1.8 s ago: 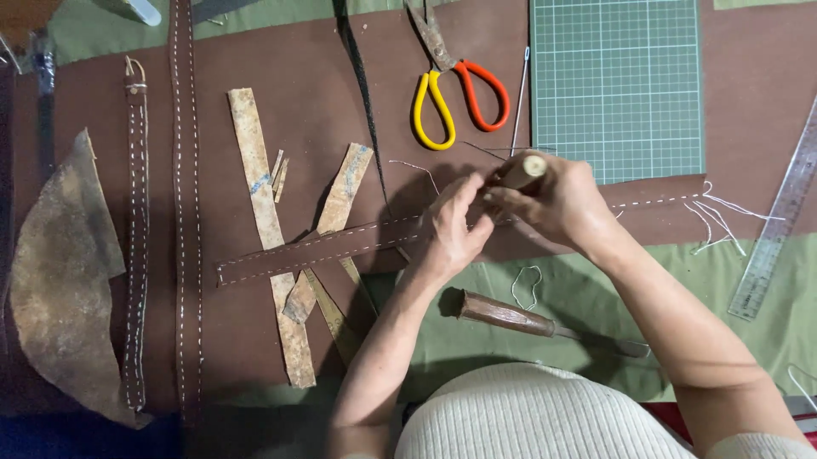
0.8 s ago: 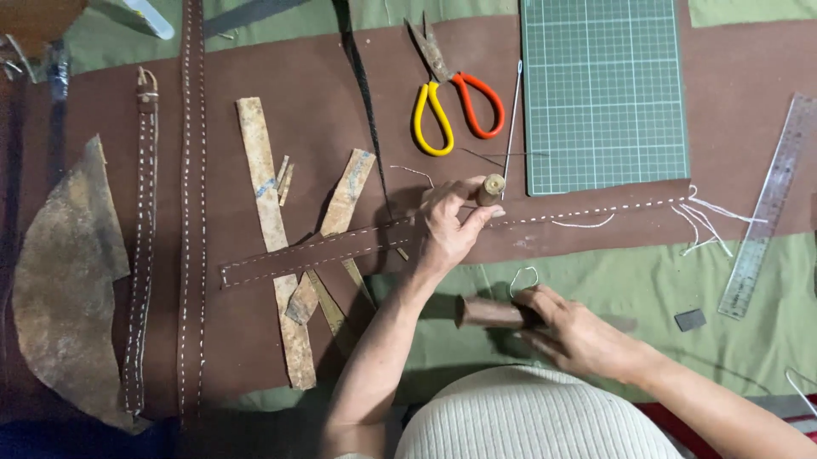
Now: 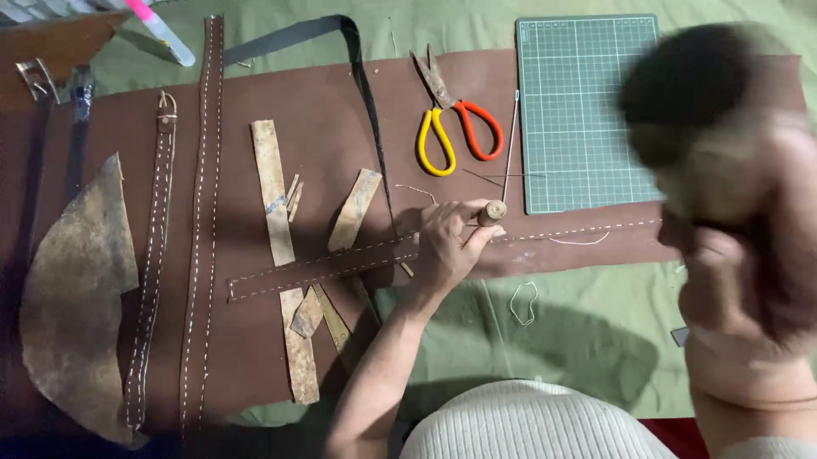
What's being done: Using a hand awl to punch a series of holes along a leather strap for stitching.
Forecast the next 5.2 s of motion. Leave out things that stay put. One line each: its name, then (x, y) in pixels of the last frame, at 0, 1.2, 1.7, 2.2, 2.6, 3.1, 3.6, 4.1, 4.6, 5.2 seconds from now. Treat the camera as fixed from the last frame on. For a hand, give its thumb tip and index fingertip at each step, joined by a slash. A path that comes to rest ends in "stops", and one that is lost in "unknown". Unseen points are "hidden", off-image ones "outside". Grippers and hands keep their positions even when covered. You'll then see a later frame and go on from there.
wooden-handled awl: (492, 214) (497, 216) (491, 219) (498, 213) (493, 216) (527, 200) (533, 217) (548, 217) (538, 218) (526, 210)
metal file with thick brown handle: (721, 159) (555, 205) (542, 218) (548, 302) stops
left hand: (502, 231)/(489, 210) (504, 229)/(489, 208) (497, 229)/(476, 219) (463, 228)/(466, 217) (476, 236)/(470, 221) (474, 237)/(473, 218) (477, 234)/(478, 216) stops
right hand: (714, 224)/(701, 193) (559, 237)/(549, 170) (539, 246)/(534, 185) (522, 300)/(521, 271) (481, 229)/(478, 217) (509, 212)/(518, 198) (498, 222)/(516, 209) (507, 202)/(525, 209) (516, 224)/(527, 207) (492, 206)/(509, 213)

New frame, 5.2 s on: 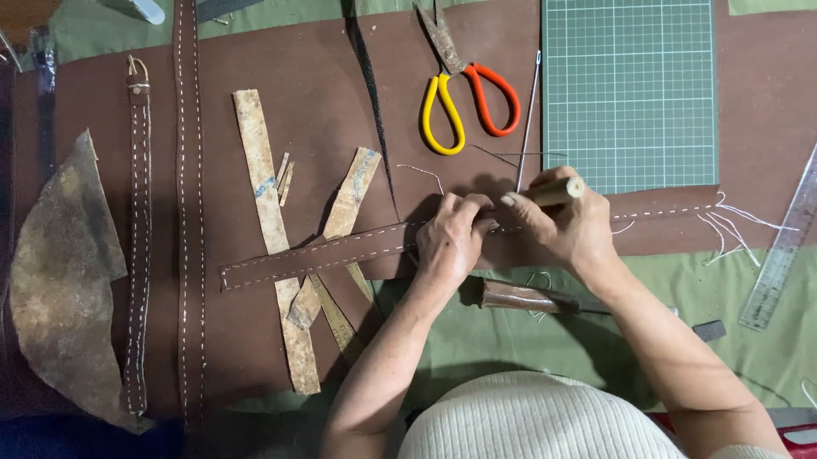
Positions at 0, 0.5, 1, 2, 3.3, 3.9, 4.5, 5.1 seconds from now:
wooden-handled awl: (543, 196) (543, 224) (555, 213) (535, 198) (531, 214) (538, 210) (552, 247) (543, 257)
right hand: (505, 196)/(524, 203) (510, 233)/(507, 223) (527, 224)/(525, 207) (511, 218)/(515, 197) (513, 229)/(510, 211) (510, 227)/(512, 207) (536, 262)/(534, 233) (522, 258)/(546, 245)

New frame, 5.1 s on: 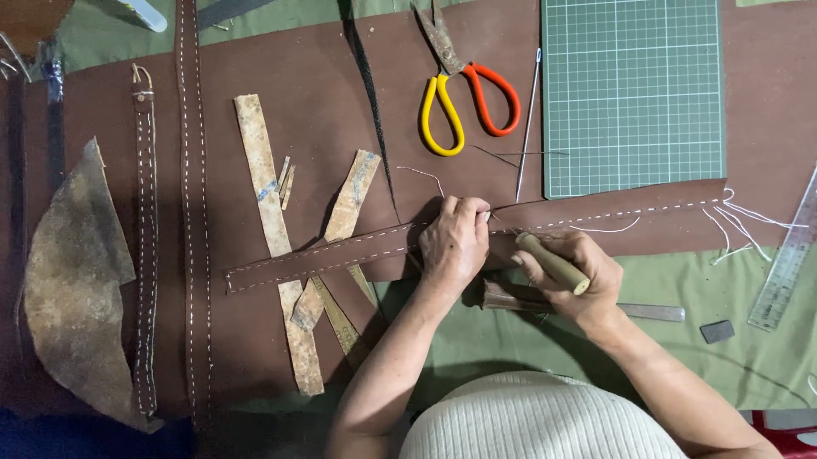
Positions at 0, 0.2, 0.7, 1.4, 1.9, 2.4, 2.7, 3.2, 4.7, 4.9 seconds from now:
wooden-handled awl: (545, 258) (542, 268) (539, 259) (567, 279) (583, 210) (576, 207) (576, 206) (575, 205) (522, 202) (515, 207)
left hand: (484, 219)/(484, 212) (483, 218)/(484, 211) (493, 226)/(498, 215) (495, 225)/(497, 211) (497, 228)/(489, 208) (496, 228)/(488, 208) (497, 227)/(489, 207) (498, 226)/(488, 208) (507, 221)/(500, 182) (541, 224)/(529, 172)
right hand: (523, 260)/(546, 247) (516, 265)/(526, 252) (520, 270)/(529, 243) (529, 292)/(532, 263) (582, 208)/(598, 197) (578, 200)/(588, 195) (576, 199)/(588, 194) (573, 199)/(587, 194) (506, 222)/(508, 203) (521, 228)/(510, 212)

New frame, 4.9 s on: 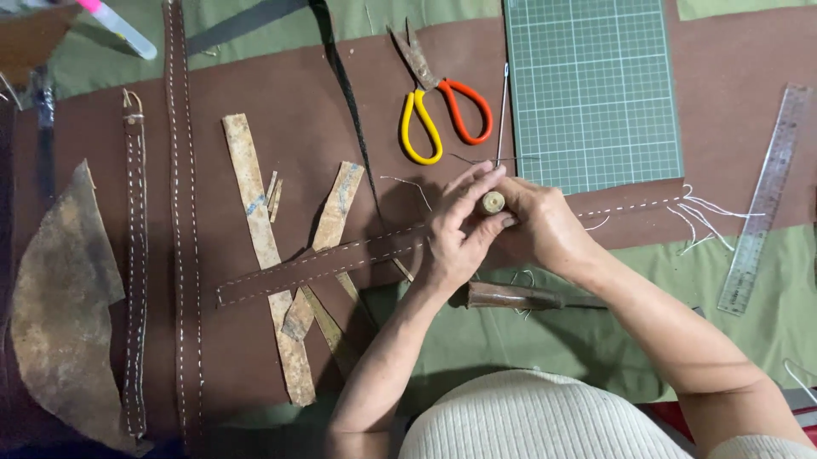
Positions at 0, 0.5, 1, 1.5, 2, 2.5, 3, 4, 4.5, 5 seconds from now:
wooden-handled awl: (490, 204) (488, 203) (491, 206) (491, 206) (489, 204) (490, 207) (494, 209) (523, 213) (528, 205) (492, 229)
metal file with thick brown handle: (549, 300) (546, 297) (601, 193) (655, 172) (736, 132) (735, 161) (567, 257) (569, 289) stops
left hand: (513, 217)/(498, 169) (511, 217)/(497, 193) (500, 214)/(500, 202) (497, 214)/(492, 197) (498, 212)/(497, 200) (501, 214)/(494, 199) (492, 209)/(500, 201) (485, 228)/(476, 211) (482, 226)/(476, 210) (480, 225)/(476, 211)
right hand: (498, 225)/(486, 210) (522, 318)/(517, 280) (597, 237)/(619, 168) (699, 248)/(660, 199) (750, 210)/(710, 174) (716, 234)/(663, 205) (560, 296)/(549, 230) (542, 220)/(532, 210) (525, 206)/(551, 196) (485, 242)/(491, 246)

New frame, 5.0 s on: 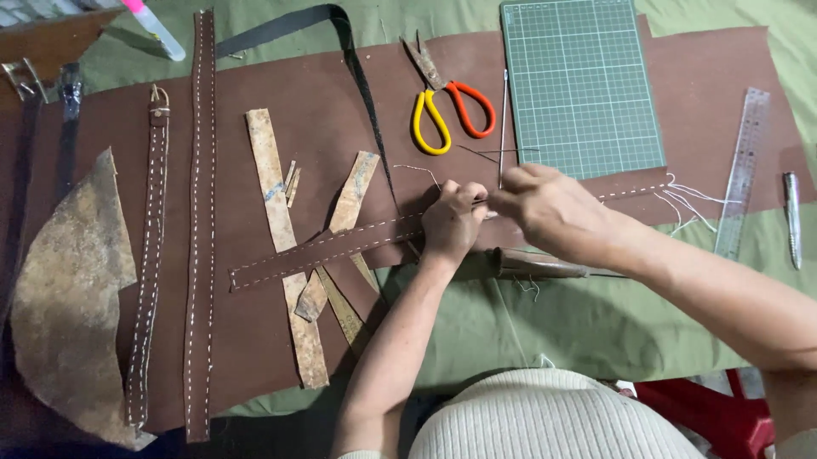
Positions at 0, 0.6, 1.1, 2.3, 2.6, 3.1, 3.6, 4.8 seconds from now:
wooden-handled awl: (504, 199) (553, 201) (516, 216) (518, 216) (538, 219) (529, 226) (544, 192) (502, 185)
right hand: (498, 211)/(503, 214) (546, 200)/(578, 210) (523, 235)/(518, 213) (528, 232)/(526, 216) (534, 216)/(528, 230) (535, 238)/(532, 218) (514, 202)/(520, 184) (486, 200)/(492, 184)

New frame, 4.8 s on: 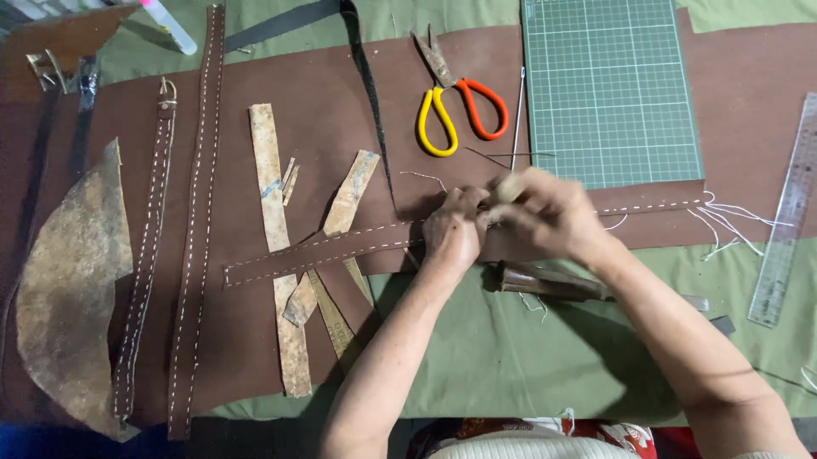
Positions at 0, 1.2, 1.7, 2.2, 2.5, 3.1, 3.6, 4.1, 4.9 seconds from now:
wooden-handled awl: (503, 193) (539, 167) (530, 184) (528, 186) (517, 197) (570, 150) (546, 178) (583, 156) (530, 272)
brown stitched leather strap with loose white threads: (468, 224) (472, 223) (471, 225) (471, 224) (471, 223) (475, 220) (485, 213) (490, 187) (490, 177)
left hand: (488, 217)/(485, 200) (495, 217)/(490, 202) (494, 218)/(488, 200) (493, 219)/(489, 203) (492, 220)/(491, 204) (487, 216)/(487, 201) (469, 179)/(468, 173) (516, 209)/(509, 207) (483, 188)/(486, 196)
right hand: (484, 208)/(492, 190) (505, 185)/(520, 168) (494, 199)/(510, 190) (498, 203)/(504, 183) (493, 209)/(497, 187) (559, 174)/(551, 152) (534, 206)/(536, 195) (556, 187)/(569, 172) (530, 295)/(511, 239)

